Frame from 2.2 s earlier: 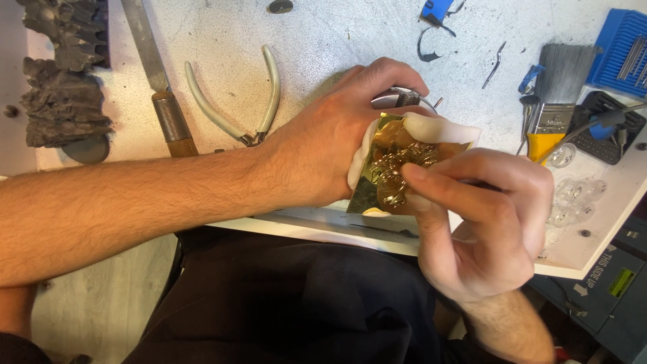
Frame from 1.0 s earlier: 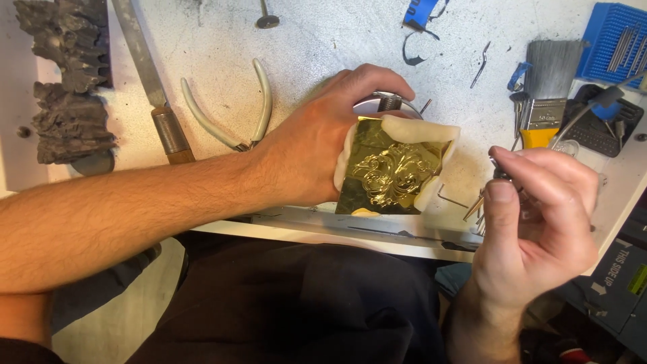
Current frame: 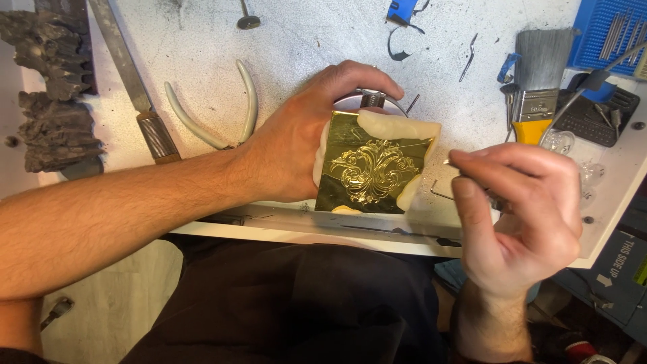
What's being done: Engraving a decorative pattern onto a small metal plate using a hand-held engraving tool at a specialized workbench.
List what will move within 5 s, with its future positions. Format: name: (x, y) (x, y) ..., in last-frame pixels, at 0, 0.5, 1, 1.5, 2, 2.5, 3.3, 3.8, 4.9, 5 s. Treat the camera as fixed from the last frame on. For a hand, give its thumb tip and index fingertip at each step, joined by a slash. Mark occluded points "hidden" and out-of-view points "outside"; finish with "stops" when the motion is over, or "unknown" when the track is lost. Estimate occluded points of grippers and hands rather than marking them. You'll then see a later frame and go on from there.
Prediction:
engraved brass plate mounted on ball vise: (373, 164) (371, 162) (363, 166) (359, 164) (359, 164) (360, 177) (361, 180) (358, 177) stops
metal hand-held engraving tool: (479, 188) (489, 167) (481, 166) (481, 173) (485, 171) (494, 170) (496, 173) (496, 171) (490, 168) (488, 169)
left hand: (392, 181)/(398, 127) (389, 181)/(403, 112) (385, 170)/(398, 117) (380, 180)/(402, 101) (379, 192)/(405, 105) (386, 213)/(422, 132) (383, 216)/(419, 136) (384, 215)/(418, 135) (362, 227)/(405, 124) (362, 224)/(405, 122)
right hand: (462, 176)/(466, 159) (475, 155)/(480, 138) (466, 154)/(471, 137) (465, 153)/(470, 138) (470, 148)/(470, 133) (476, 142)/(483, 126) (480, 143)/(488, 126) (480, 140)/(485, 122) (464, 145)/(471, 125) (463, 145)/(470, 125)

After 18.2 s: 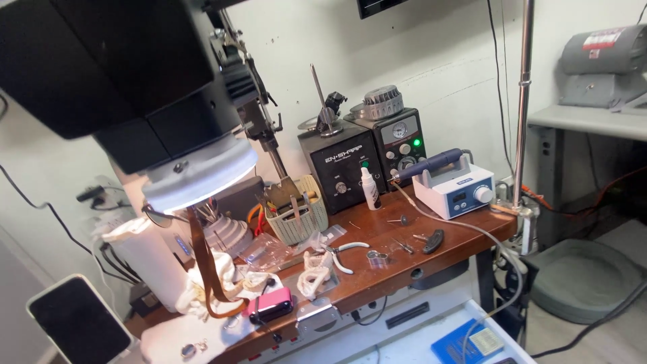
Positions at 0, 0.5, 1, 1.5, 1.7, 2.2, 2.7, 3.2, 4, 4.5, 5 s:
left hand: (341, 346)/(341, 310) (372, 344)/(364, 299) outside outside outside outside outside outside outside outside outside
right hand: outside/(352, 360) outside outside outside outside outside outside outside outside outside outside

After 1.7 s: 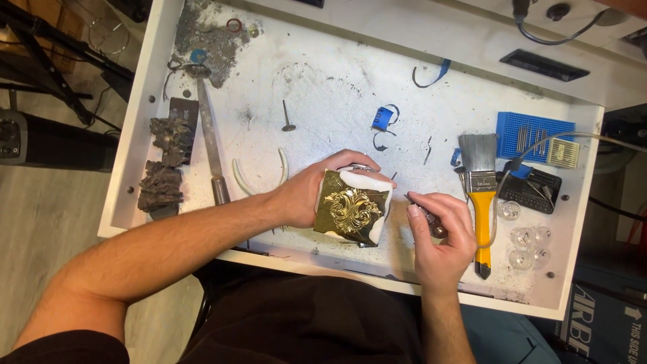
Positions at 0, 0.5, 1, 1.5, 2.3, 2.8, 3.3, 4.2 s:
engraved brass plate mounted on ball vise: (353, 206) (356, 208) (359, 206) (362, 203) (362, 203) (366, 215) stops
metal hand-held engraving tool: (431, 219) (427, 217) (428, 216) (429, 216) (432, 220) (446, 232) (404, 242) (398, 236)
left hand: (368, 227)/(382, 178) (364, 219)/(377, 166) (366, 221)/(377, 164) (373, 217)/(373, 173) (371, 225)/(384, 169) (372, 234)/(386, 182) (382, 225)/(388, 179) (379, 211)/(384, 187)
right hand: (414, 203)/(414, 194) (411, 201)/(411, 193) (412, 201)/(414, 193) (414, 202)/(416, 193) (417, 203)/(419, 196) (424, 222)/(439, 212) (384, 220)/(390, 213) (378, 215)/(385, 210)

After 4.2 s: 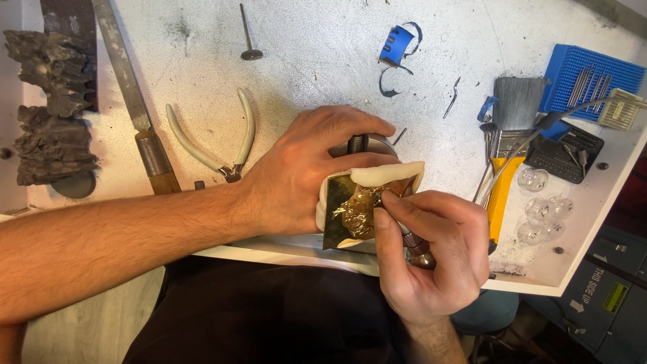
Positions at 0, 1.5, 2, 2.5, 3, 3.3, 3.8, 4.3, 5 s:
metal hand-held engraving tool: (410, 240) (406, 244) (406, 250) (418, 261) (413, 255) (410, 261) (427, 237) (412, 229) (406, 236)
left hand: (386, 201)/(394, 163) (386, 208)/(398, 162) (385, 213)/(401, 161) (388, 216)/(398, 161) (385, 218)/(396, 160) (386, 226)/(397, 159) (386, 219)/(389, 167) (387, 209)/(394, 155) (386, 203)/(394, 161)
right hand: (383, 204)/(395, 200) (380, 210)/(392, 197) (378, 212)/(389, 198) (385, 210)/(392, 195) (387, 217)/(400, 198) (393, 246)/(414, 228) (398, 211)/(424, 207) (384, 193)/(404, 185) (379, 199)/(398, 192)

